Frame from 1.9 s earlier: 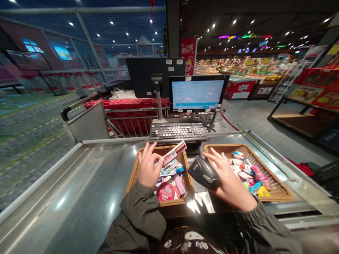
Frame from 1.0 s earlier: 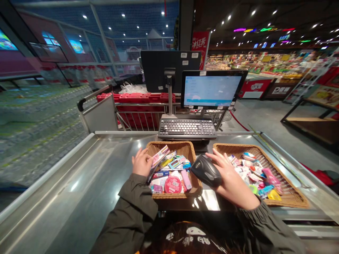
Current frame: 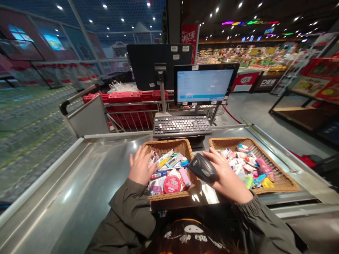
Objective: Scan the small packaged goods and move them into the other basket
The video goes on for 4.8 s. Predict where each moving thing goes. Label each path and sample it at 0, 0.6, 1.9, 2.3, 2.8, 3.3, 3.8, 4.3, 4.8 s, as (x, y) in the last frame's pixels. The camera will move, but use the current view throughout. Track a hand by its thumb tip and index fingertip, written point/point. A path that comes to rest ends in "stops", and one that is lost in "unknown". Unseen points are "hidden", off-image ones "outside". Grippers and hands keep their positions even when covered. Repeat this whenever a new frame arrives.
black barcode scanner: (203, 168) (272, 165) (311, 170) (291, 164) (252, 159) (227, 165) (218, 168) (217, 169) (214, 170)
rounded pink and cream pack: hidden hidden hidden (235, 148) (210, 141) (194, 144) (186, 147) (182, 148) (172, 153)
left hand: (154, 162)/(155, 157) (222, 163)/(222, 158) unknown
right hand: (205, 175)/(200, 162) (273, 175)/(271, 156) (308, 177)/(310, 163) (290, 172)/(288, 158) (258, 166)/(251, 152) (233, 171)/(224, 156) (224, 175)/(216, 162) (222, 177)/(214, 164) (220, 177)/(210, 164)

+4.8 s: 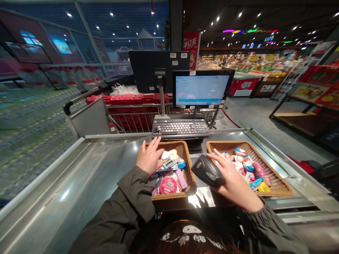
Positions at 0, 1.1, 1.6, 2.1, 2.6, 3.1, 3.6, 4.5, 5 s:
black barcode scanner: (208, 171) (203, 169) (261, 164) (275, 163) (267, 158) (271, 159) (261, 159) (206, 172) (196, 177)
rounded pink and cream pack: (169, 155) (163, 168) (155, 169) stops
flat pink pack with red and yellow stripes: hidden hidden hidden hidden (226, 154) (230, 152) (227, 143) (178, 152) (170, 157)
left hand: (164, 159)/(165, 153) (164, 172)/(165, 163) (210, 170)/(209, 160) (231, 164)/(227, 158) (229, 160)/(227, 158) (229, 156)/(229, 154) (221, 145)/(220, 141) (170, 159)/(171, 151) (161, 163)/(164, 156)
right hand: (213, 179)/(204, 166) (209, 176)/(201, 163) (259, 174)/(258, 158) (274, 171)/(272, 158) (266, 165)/(264, 152) (270, 166)/(268, 153) (262, 166)/(258, 153) (211, 180)/(203, 166) (200, 183)/(193, 169)

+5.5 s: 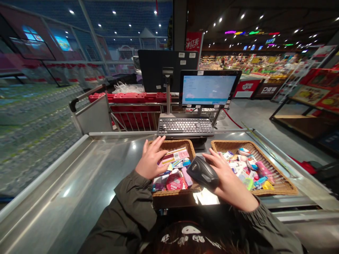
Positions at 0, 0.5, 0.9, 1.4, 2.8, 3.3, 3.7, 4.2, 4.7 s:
black barcode scanner: (203, 173) (203, 172) (200, 172) (199, 171) (299, 172) (296, 170) (295, 170) (296, 171) (265, 168)
flat pink pack with red and yellow stripes: (174, 157) (167, 164) (162, 168) (162, 175) (158, 175) stops
white carded pack with orange edge: hidden hidden hidden hidden hidden hidden (254, 156) (269, 152) (248, 150)
left hand: (167, 163)/(169, 155) (162, 165)/(163, 160) (159, 172)/(160, 167) (156, 177)/(157, 173) (241, 170)/(242, 165) (241, 169)/(243, 166) (244, 168)/(245, 168) (248, 155)/(248, 157) (222, 147)/(220, 149)
right hand: (206, 180)/(199, 166) (206, 180)/(199, 165) (204, 180)/(197, 165) (204, 179)/(196, 165) (297, 180)/(295, 164) (298, 178)/(293, 164) (297, 178)/(293, 164) (298, 180)/(293, 166) (270, 175)/(262, 159)

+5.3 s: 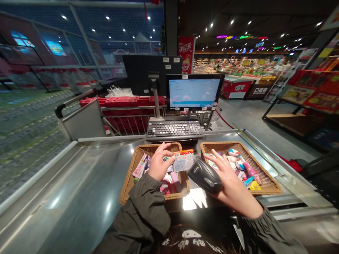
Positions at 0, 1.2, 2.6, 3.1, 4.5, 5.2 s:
black barcode scanner: (204, 176) (199, 172) (212, 171) (253, 166) (269, 163) (235, 162)
white carded pack with orange edge: (183, 161) (170, 163) (171, 172) stops
slim white pack with blue tip: hidden hidden hidden (220, 155) (227, 150) (206, 139)
left hand: (173, 157)/(173, 158) (163, 158)/(163, 160) (181, 159)/(179, 154) (215, 162)/(214, 156) (221, 155)/(220, 152) (198, 145)/(198, 145)
right hand: (210, 182)/(201, 165) (203, 179)/(195, 162) (216, 178)/(209, 163) (254, 175)/(250, 159) (268, 170)/(266, 158) (240, 169)/(234, 155)

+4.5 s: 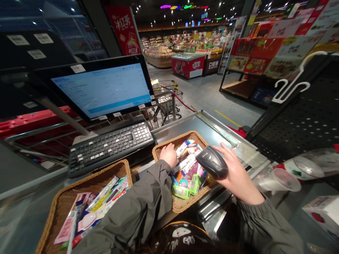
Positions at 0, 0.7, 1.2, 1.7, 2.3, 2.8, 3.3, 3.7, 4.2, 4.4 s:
black barcode scanner: (212, 162) (172, 184) (122, 226) (105, 245) (109, 241) (114, 229) (128, 212) (131, 207) (156, 191) (177, 180)
slim white pack with blue tip: (181, 149) (135, 163) (94, 191) (76, 205) (78, 201) (85, 196) (107, 188) (110, 185) hidden hidden
left hand: (176, 157)/(176, 153) (124, 176)/(127, 174) (77, 212)/(88, 206) (59, 228)/(73, 217) (67, 223)/(71, 217) (76, 213)/(80, 206) (97, 199)/(102, 194) (101, 194)/(106, 190) (109, 191)/(111, 187) (128, 185)/(130, 175)
right hand: (212, 171)/(209, 157) (180, 192)/(169, 175) (134, 229)/(114, 213) (113, 252)/(99, 230) (118, 248)/(104, 229) (120, 239)/(110, 221) (135, 222)/(125, 206) (139, 215)/(127, 199) (164, 200)/(153, 184) (180, 191)/(175, 171)

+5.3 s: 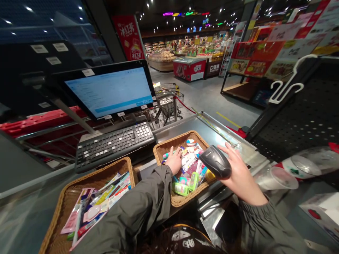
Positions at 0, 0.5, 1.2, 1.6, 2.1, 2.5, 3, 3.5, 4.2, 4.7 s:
black barcode scanner: (216, 162) (215, 160) (207, 171) (168, 184) (136, 201) (133, 204) (135, 205) (133, 207) (125, 213) (128, 212)
slim white pack with blue tip: (183, 152) (182, 152) (169, 153) (116, 172) (90, 186) (88, 187) (90, 188) (88, 192) (85, 207) (87, 208)
left hand: (180, 162)/(180, 161) (181, 160)/(181, 160) (158, 157)/(157, 155) (100, 187)/(99, 183) (71, 204)/(70, 200) (68, 206)/(67, 201) (69, 207)/(69, 202) (71, 208)/(71, 205) (72, 219)/(74, 216) (72, 214)/(75, 209)
right hand: (218, 169)/(213, 157) (216, 168)/(212, 155) (209, 177)/(204, 161) (175, 191)/(166, 175) (145, 206)/(131, 193) (140, 211)/(130, 197) (143, 210)/(129, 196) (141, 213)/(126, 196) (133, 219)/(118, 204) (135, 219)/(122, 203)

